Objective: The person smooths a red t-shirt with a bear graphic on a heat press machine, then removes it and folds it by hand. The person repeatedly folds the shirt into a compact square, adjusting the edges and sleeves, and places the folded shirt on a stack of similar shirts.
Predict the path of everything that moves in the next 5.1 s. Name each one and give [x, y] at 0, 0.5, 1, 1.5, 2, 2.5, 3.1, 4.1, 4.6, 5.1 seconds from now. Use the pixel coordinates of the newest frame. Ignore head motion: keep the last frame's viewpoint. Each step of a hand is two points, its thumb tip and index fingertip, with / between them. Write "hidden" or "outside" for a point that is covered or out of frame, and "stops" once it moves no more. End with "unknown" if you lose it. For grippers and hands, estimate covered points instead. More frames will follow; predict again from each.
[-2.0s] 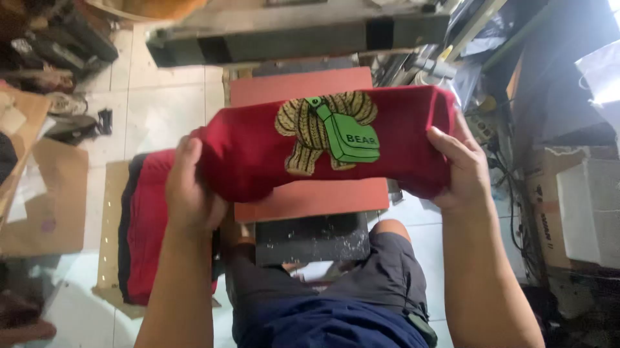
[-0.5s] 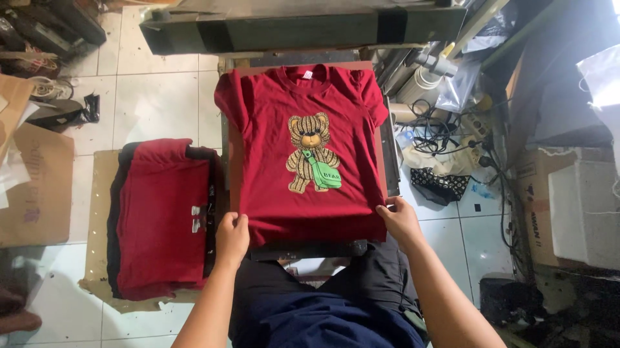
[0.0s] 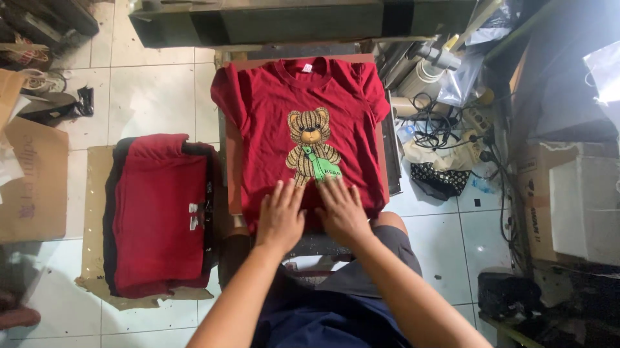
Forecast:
red t-shirt with bear graphic: [310, 150] [310, 143] [309, 143] [308, 142] [308, 142] [309, 147] [311, 150] [318, 169] [312, 176] [307, 113]
left hand: [304, 213]/[303, 188] [306, 212]/[301, 188] [315, 213]/[310, 185] [303, 189]/[297, 165] [297, 191]/[292, 169] [301, 202]/[294, 179] [256, 199]/[243, 184] [204, 197]/[210, 205] [200, 103]/[203, 121] [241, 151]/[229, 154]
right hand: [315, 211]/[318, 183] [320, 213]/[324, 185] [319, 215]/[322, 187] [317, 195]/[324, 168] [316, 182]/[326, 155] [305, 208]/[313, 181] [370, 188]/[382, 172] [431, 182]/[429, 162] [434, 111]/[443, 92] [373, 146]/[376, 144]

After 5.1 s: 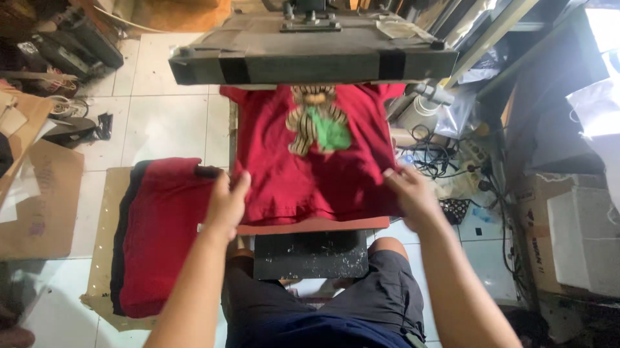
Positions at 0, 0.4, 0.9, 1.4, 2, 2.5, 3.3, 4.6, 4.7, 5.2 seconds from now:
red t-shirt with bear graphic: [315, 140] [314, 157] [314, 161] [315, 161] [315, 160] [313, 155] [314, 159] [314, 164] [313, 166] [312, 157]
left hand: [254, 172]/[241, 175] [249, 212]/[242, 214] [253, 225]/[244, 227] [249, 233]/[240, 232] [276, 230]/[264, 210] [288, 243]/[286, 214] [256, 243]/[247, 223] [312, 224]/[313, 211] [310, 225]/[314, 213] [298, 236]/[302, 211]
right hand: [374, 171]/[377, 169] [379, 204]/[384, 204] [378, 219]/[384, 217] [381, 227]/[390, 222] [355, 235]/[365, 206] [350, 241]/[355, 213] [379, 236]/[383, 215] [329, 213]/[338, 191] [323, 226]/[330, 203] [322, 231]/[321, 207]

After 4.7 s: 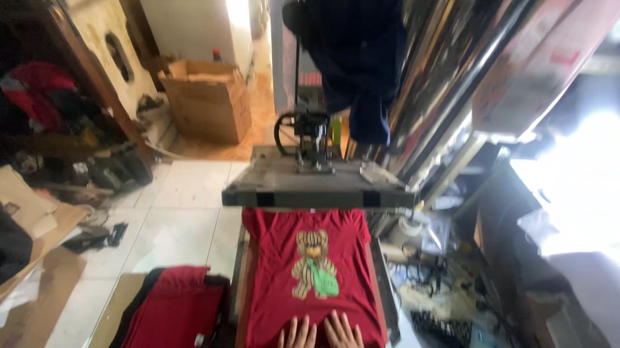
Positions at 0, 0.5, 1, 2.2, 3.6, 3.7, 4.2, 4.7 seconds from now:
red t-shirt with bear graphic: [313, 271] [313, 261] [314, 262] [313, 264] [311, 245] [311, 239] [310, 235] [312, 243]
left hand: [309, 334]/[313, 319] [298, 343]/[303, 314] [295, 318]/[297, 294] [269, 280]/[263, 261] [247, 300]/[244, 304] [248, 288]/[244, 296] [249, 277]/[247, 287] [293, 295]/[294, 269]
right hand: [322, 337]/[328, 310] [322, 336]/[321, 309] [322, 316]/[326, 290] [351, 263]/[360, 246] [370, 298]/[371, 303] [368, 289]/[372, 293] [364, 278]/[378, 277] [329, 292]/[336, 268]

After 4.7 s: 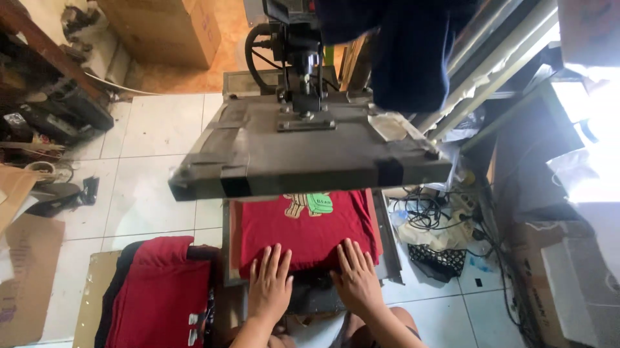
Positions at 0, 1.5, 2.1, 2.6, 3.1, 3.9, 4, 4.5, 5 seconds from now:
red t-shirt with bear graphic: [308, 215] [235, 261] stops
heat press upper plate with cloth-wrapped handle: [308, 140] [293, 77] [277, 11] [289, 41] [250, 43] [290, 147] [293, 153] [292, 163] [292, 166]

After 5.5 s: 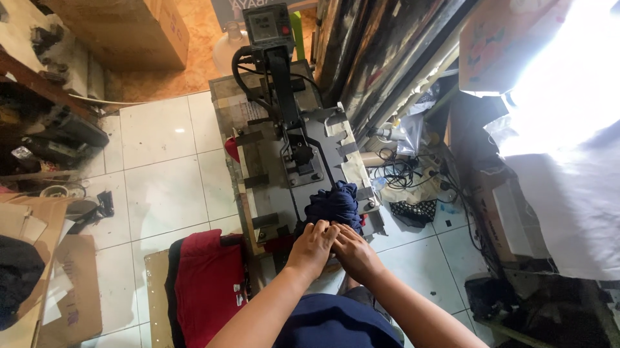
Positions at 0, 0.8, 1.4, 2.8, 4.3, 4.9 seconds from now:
heat press upper plate with cloth-wrapped handle: [304, 174] [303, 174] [304, 173] [292, 170] [292, 132] [307, 150]
left hand: [330, 254]/[331, 236] [319, 245]/[331, 236] [330, 252]/[331, 235] [329, 161]/[329, 108] [317, 45]/outside [287, 238]/[278, 232]
right hand: [325, 248]/[329, 246] [329, 246]/[328, 243] [327, 245]/[328, 242] [320, 166]/[310, 122] [329, 58]/outside [361, 222]/[362, 217]

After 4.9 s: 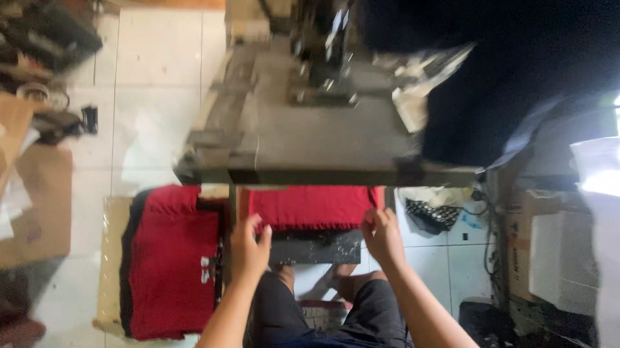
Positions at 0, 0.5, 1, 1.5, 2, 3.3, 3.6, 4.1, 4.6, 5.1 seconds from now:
red t-shirt with bear graphic: [312, 205] [310, 185] [315, 209] [307, 210] [305, 200] outside outside [329, 244] [309, 219] [336, 275]
left hand: [269, 226]/[259, 217] [248, 220]/[236, 217] [244, 249]/[242, 249] [254, 232]/[244, 229] [251, 202]/[244, 204] [244, 292]/[240, 276] [235, 275]/[238, 270] [239, 241]/[244, 236] [254, 245]/[248, 239] [305, 248]/[315, 238]
right hand: [365, 222]/[368, 216] [365, 210]/[374, 208] [381, 238]/[379, 234] [368, 217]/[372, 212] [364, 188]/[366, 193] [436, 276]/[442, 262] [430, 267]/[434, 263] [395, 231]/[392, 225] [320, 243]/[317, 217] [337, 262]/[331, 264]

